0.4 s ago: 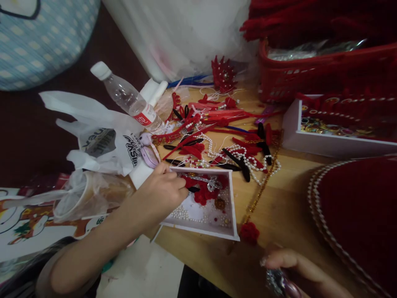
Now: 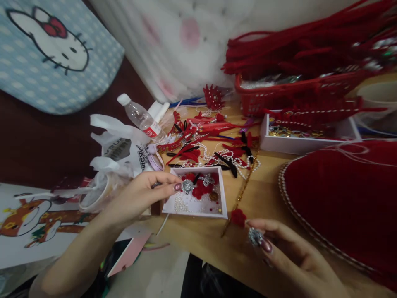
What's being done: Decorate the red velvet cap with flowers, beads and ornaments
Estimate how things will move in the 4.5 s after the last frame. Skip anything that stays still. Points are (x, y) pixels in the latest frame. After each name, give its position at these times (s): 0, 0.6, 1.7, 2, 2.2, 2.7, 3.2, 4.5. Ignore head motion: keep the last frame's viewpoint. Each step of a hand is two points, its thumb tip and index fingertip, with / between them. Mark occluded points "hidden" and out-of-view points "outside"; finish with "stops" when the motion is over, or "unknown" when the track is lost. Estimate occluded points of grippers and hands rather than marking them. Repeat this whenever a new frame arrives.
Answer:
silver rhinestone ornament with dangles: (255, 237) outside outside outside outside outside outside outside
round silver rhinestone ornament: (187, 186) outside (336, 236) (335, 235) (337, 237) hidden hidden outside
left hand: (181, 187)/(181, 187) outside (334, 244)/(327, 243) (332, 244)/(323, 239) (332, 243)/(326, 241) outside outside/(330, 275) (360, 270)/(336, 243)

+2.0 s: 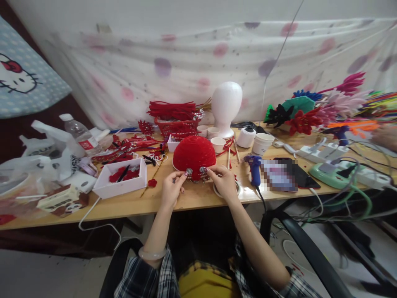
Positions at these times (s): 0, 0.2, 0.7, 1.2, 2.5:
silver rhinestone ornament with dangles: (203, 172) (204, 172) (194, 177) (194, 183) (204, 171)
round silver rhinestone ornament: (189, 172) (189, 172) hidden hidden (181, 196)
left hand: (184, 172)/(185, 174) (184, 171)/(185, 174) (189, 177)/(190, 179) (180, 183)/(179, 178) (186, 172)/(184, 170)
right hand: (207, 169)/(205, 172) (206, 169)/(205, 172) (196, 176)/(195, 177) (192, 182)/(192, 184) (207, 168)/(209, 168)

